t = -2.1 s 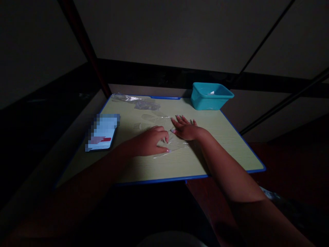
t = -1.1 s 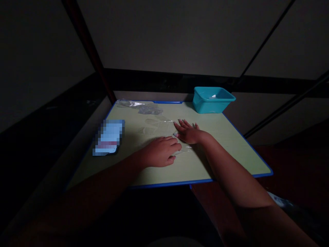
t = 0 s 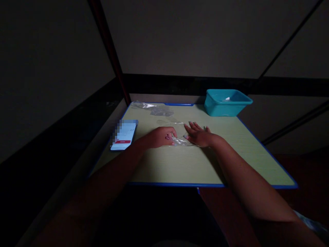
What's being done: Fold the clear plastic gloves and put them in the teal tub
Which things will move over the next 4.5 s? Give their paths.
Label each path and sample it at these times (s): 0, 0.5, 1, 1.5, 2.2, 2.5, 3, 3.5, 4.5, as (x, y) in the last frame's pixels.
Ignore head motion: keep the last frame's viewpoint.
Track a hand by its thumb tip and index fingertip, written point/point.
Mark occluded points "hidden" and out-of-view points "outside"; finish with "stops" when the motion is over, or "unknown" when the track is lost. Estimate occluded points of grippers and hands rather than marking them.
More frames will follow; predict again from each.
left hand: (174, 144)/(175, 140) (177, 144)/(176, 143) (175, 140)/(176, 136) (174, 139)/(177, 136) (177, 138)/(180, 139) (178, 150)/(181, 151) (182, 148)/(187, 135) (177, 164)/(185, 137) (179, 157)/(175, 128)

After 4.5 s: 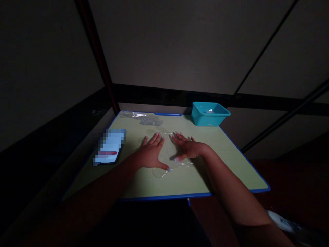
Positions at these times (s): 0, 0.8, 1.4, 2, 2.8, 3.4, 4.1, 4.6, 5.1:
clear plastic glove: (167, 151) (167, 152) (167, 155) (166, 152) (161, 161) (163, 156) (163, 160) (165, 156) (168, 152)
left hand: (168, 167)/(165, 138) (162, 145)/(154, 133) (167, 149)/(162, 132) (170, 156)/(160, 135) (172, 152)/(173, 138) (159, 142)/(153, 131) (165, 167)/(163, 137) (166, 165)/(162, 135) (171, 176)/(170, 142)
right hand: (176, 165)/(172, 137) (178, 168)/(174, 136) (174, 159)/(172, 134) (168, 141)/(166, 132) (164, 164)/(169, 136) (169, 161)/(171, 134) (158, 154)/(158, 139) (170, 142)/(174, 130) (169, 141)/(171, 129)

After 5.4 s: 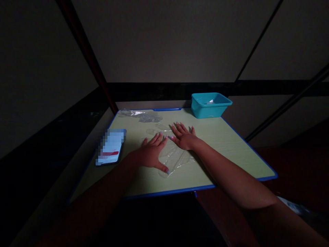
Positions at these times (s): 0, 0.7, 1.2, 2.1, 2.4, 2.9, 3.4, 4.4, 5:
left hand: (168, 168)/(167, 137) (163, 145)/(161, 130) (160, 142)/(155, 128) (164, 142)/(166, 132) (166, 143)/(168, 136) (169, 161)/(168, 151) (170, 153)/(167, 152) (172, 149)/(170, 147) (174, 153)/(167, 150)
right hand: (170, 137)/(171, 125) (177, 133)/(174, 121) (181, 142)/(176, 127) (184, 181)/(170, 179) (182, 177)/(168, 173) unknown

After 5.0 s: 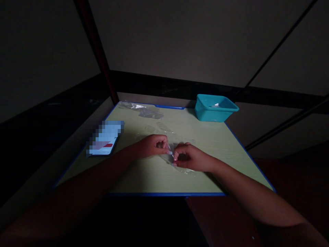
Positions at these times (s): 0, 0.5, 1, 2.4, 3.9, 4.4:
clear plastic glove: (168, 147) (168, 146) (167, 146) (166, 147) (166, 147) (168, 153)
left hand: (170, 153)/(163, 150) (171, 153)/(172, 147) (173, 160)/(176, 144) (171, 168)/(169, 133) (158, 128)/(155, 120) (159, 136)/(157, 126)
right hand: (173, 165)/(175, 164) (172, 159)/(180, 159) (174, 150)/(176, 141) (165, 158)/(169, 131) (179, 137)/(180, 123) (179, 162)/(175, 134)

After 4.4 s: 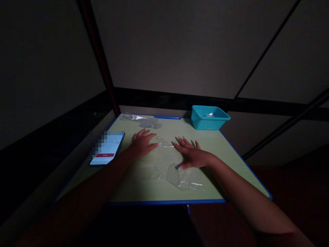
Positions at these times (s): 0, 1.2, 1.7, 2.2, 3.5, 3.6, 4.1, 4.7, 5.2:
left hand: (158, 145)/(157, 135) (165, 143)/(167, 142) (163, 141)/(163, 150) (154, 130)/(163, 137) (164, 157)/(168, 144) (164, 159)/(168, 147) (163, 158)/(166, 145) (166, 157)/(166, 140) (164, 157)/(166, 140)

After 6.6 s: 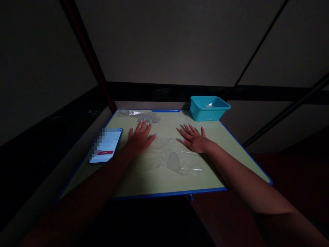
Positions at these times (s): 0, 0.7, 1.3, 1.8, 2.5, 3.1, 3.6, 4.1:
left hand: (156, 135)/(152, 125) (163, 152)/(166, 138) (162, 153)/(163, 137) (161, 154)/(162, 137) (160, 147)/(161, 134) (158, 151)/(160, 137) (160, 144)/(162, 136) (168, 164)/(173, 153)
right hand: (180, 139)/(179, 128) (187, 133)/(191, 132) (184, 143)/(189, 142) (186, 137)/(188, 137) (187, 137)/(184, 135) (197, 186)/(177, 176) (198, 189)/(180, 177) (193, 182)/(178, 176)

